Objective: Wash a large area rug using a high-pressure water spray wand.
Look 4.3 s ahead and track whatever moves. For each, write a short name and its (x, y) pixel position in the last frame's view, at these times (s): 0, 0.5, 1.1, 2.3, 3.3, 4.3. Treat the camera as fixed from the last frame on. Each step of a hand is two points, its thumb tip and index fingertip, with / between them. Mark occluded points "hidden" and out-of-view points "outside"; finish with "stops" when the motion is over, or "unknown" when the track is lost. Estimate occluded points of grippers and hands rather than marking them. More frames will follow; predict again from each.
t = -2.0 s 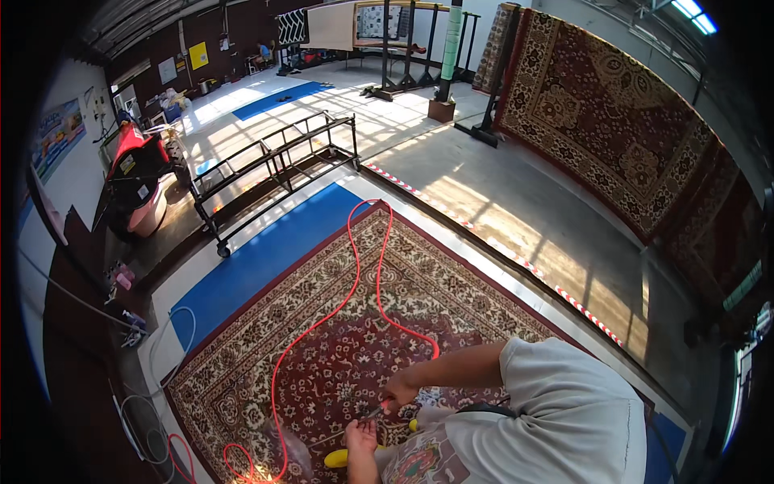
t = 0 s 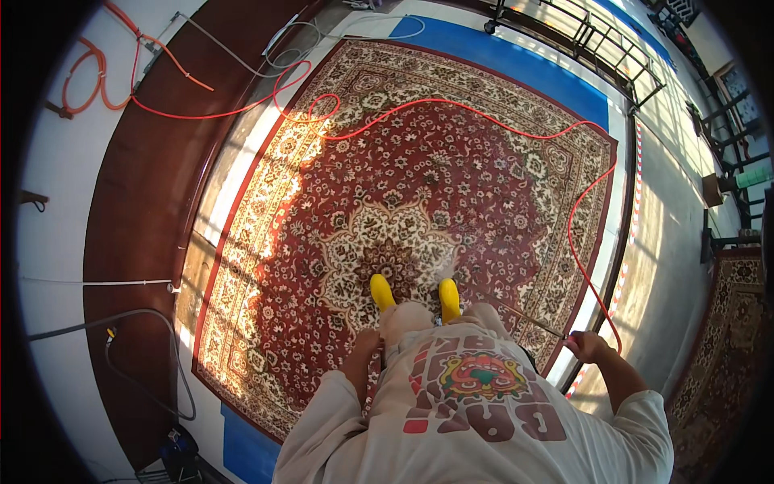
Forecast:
metal spray wand: (535, 322) (414, 294) (347, 346) (660, 243) (704, 154) (659, 122)
long red hose: (544, 136) (559, 151) (554, 150) (652, 153) (676, 124) (625, 100)
left hand: (376, 339)/(377, 341) (367, 314)/(369, 319) (333, 332)/(342, 336) (632, 318)/(613, 334) (721, 205)/(722, 203) (691, 143)/(687, 136)
right hand: (563, 342)/(569, 342) (443, 317)/(454, 311) (370, 362)/(390, 360) (670, 275)/(665, 291) (718, 168)/(721, 180) (671, 124)/(675, 131)

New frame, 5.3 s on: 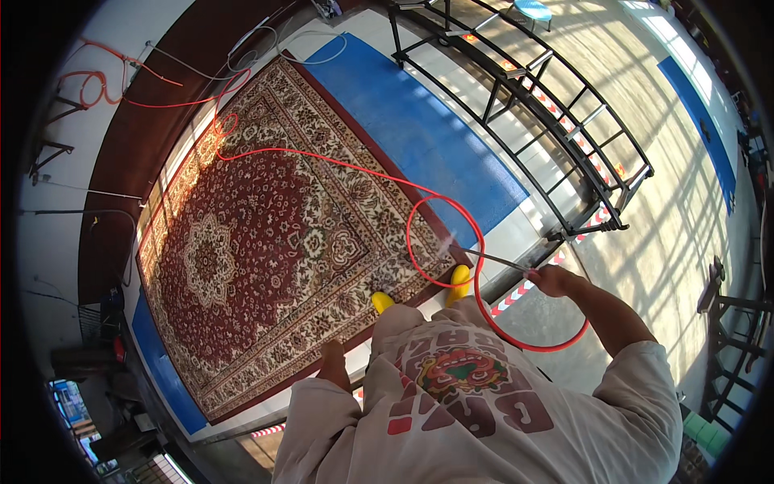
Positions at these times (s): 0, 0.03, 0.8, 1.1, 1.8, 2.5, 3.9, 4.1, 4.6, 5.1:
metal spray wand: (501, 260) (503, 260) (432, 267) (395, 221) (391, 206) (335, 137) (288, 67) (282, 58) (303, 68) (308, 61)
long red hose: (405, 181) (409, 181) (327, 199) (300, 202) (322, 149) (284, 139) (242, 102) (237, 100) (240, 109) (244, 112)
left hand: (349, 325)/(352, 324) (342, 333)/(346, 333) (328, 305)/(330, 302) (333, 336)/(337, 338) (290, 250)/(293, 249) (272, 242)/(276, 245) (239, 107)/(242, 109) (238, 125)/(241, 129) (245, 139)/(249, 143) (241, 126)/(245, 130)
right hand: (525, 271)/(540, 282) (531, 276)/(544, 284) (459, 271)/(484, 287) (446, 231)/(462, 252) (409, 218)/(428, 230) (347, 143)/(365, 156) (292, 65)/(305, 74) (286, 57)/(298, 66) (312, 62)/(322, 70) (319, 56)/(330, 65)

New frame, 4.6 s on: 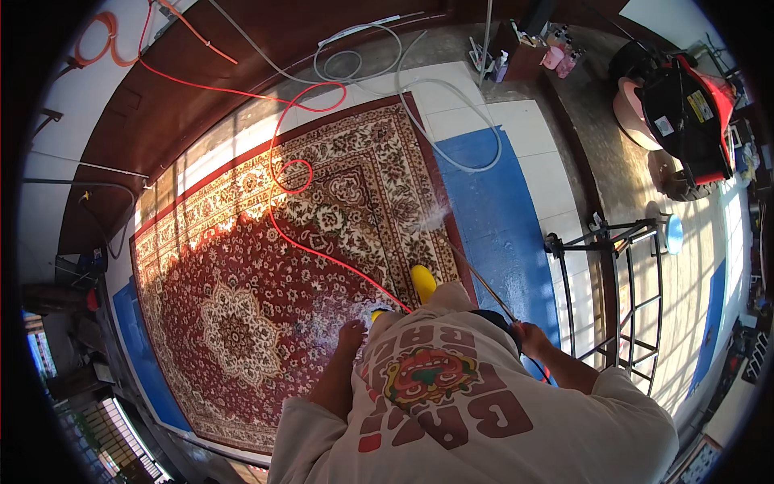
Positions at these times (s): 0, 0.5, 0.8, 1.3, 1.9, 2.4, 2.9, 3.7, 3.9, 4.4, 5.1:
metal spray wand: (491, 292) (495, 264) (475, 198) (451, 134) (456, 268) (399, 254) (412, 356) (462, 443) (448, 445) (392, 435) (443, 476)
long red hose: (368, 280) (369, 275) (360, 269) (344, 259) (333, 268) (310, 298) (313, 314) (398, 365) (377, 377) (356, 417) (364, 419)
left hand: (364, 322)/(364, 319) (365, 308)/(364, 304) (360, 315)/(360, 313) (366, 327)/(364, 324) (361, 318)/(359, 314) (330, 355)/(330, 352) (344, 370)/(344, 369) (371, 419)/(372, 416) (353, 426)/(355, 424) (365, 461)/(364, 456) (378, 476)/(378, 473)
right hand: (515, 325)/(517, 335) (522, 299)/(523, 315) (502, 233)/(506, 255) (483, 165)/(494, 186) (493, 290)/(505, 301) (444, 302)/(454, 315) (461, 394)/(472, 405) (489, 472)/(497, 473) (485, 475)/(492, 474) (433, 462)/(442, 462) outside

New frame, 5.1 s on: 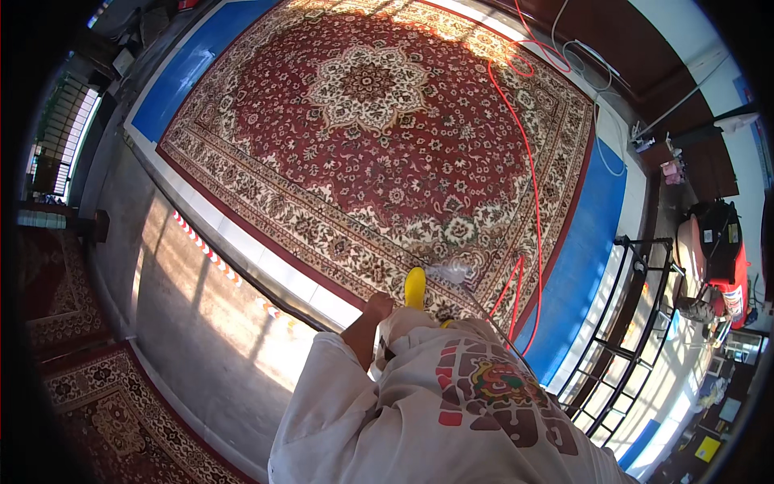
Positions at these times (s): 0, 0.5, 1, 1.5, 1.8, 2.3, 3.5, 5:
metal spray wand: (502, 334) (517, 302) (506, 413) (482, 396) (438, 371) (405, 339) (251, 265) (265, 283)
long red hose: (533, 175) (548, 248) (549, 282) (537, 272) (494, 252) (457, 203) (277, 192) (293, 196)
left hand: (393, 302)/(391, 301) (393, 336)/(394, 334) (358, 405)/(359, 407) (345, 403)/(342, 399) (321, 392)/(321, 389) (289, 389)/(290, 386) (200, 329)/(204, 328) (198, 317)/(202, 316)
right hand: (537, 389)/(536, 399) (532, 361)/(529, 371) (529, 439)/(529, 442) (499, 417)/(508, 416) (467, 398)/(482, 400) (424, 361)/(446, 365) (264, 296)/(287, 308) (273, 305)/(297, 319)

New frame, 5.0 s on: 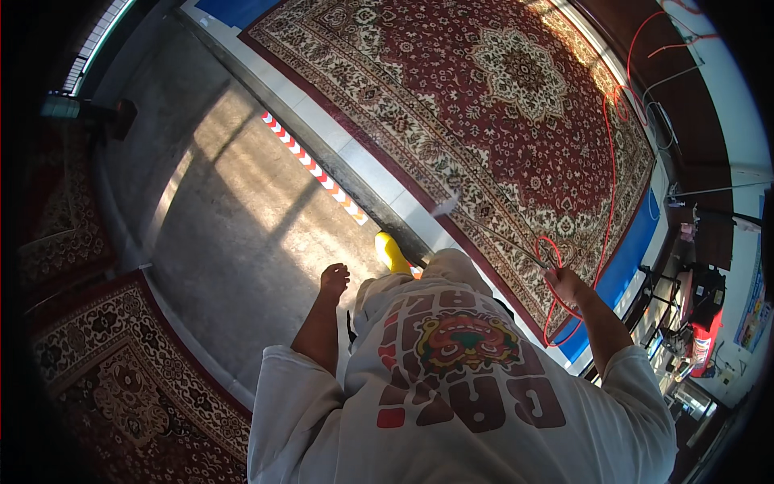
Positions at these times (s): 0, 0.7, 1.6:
metal spray wand: (514, 246) (447, 156) (370, 79)
long red hose: (613, 200) (597, 107) (486, 7)
left hand: (346, 266)/(347, 264) (311, 251)/(317, 251) (248, 169)/(253, 172)
right hand: (544, 271)/(555, 285) (485, 176)/(500, 193) (400, 82)/(425, 97)

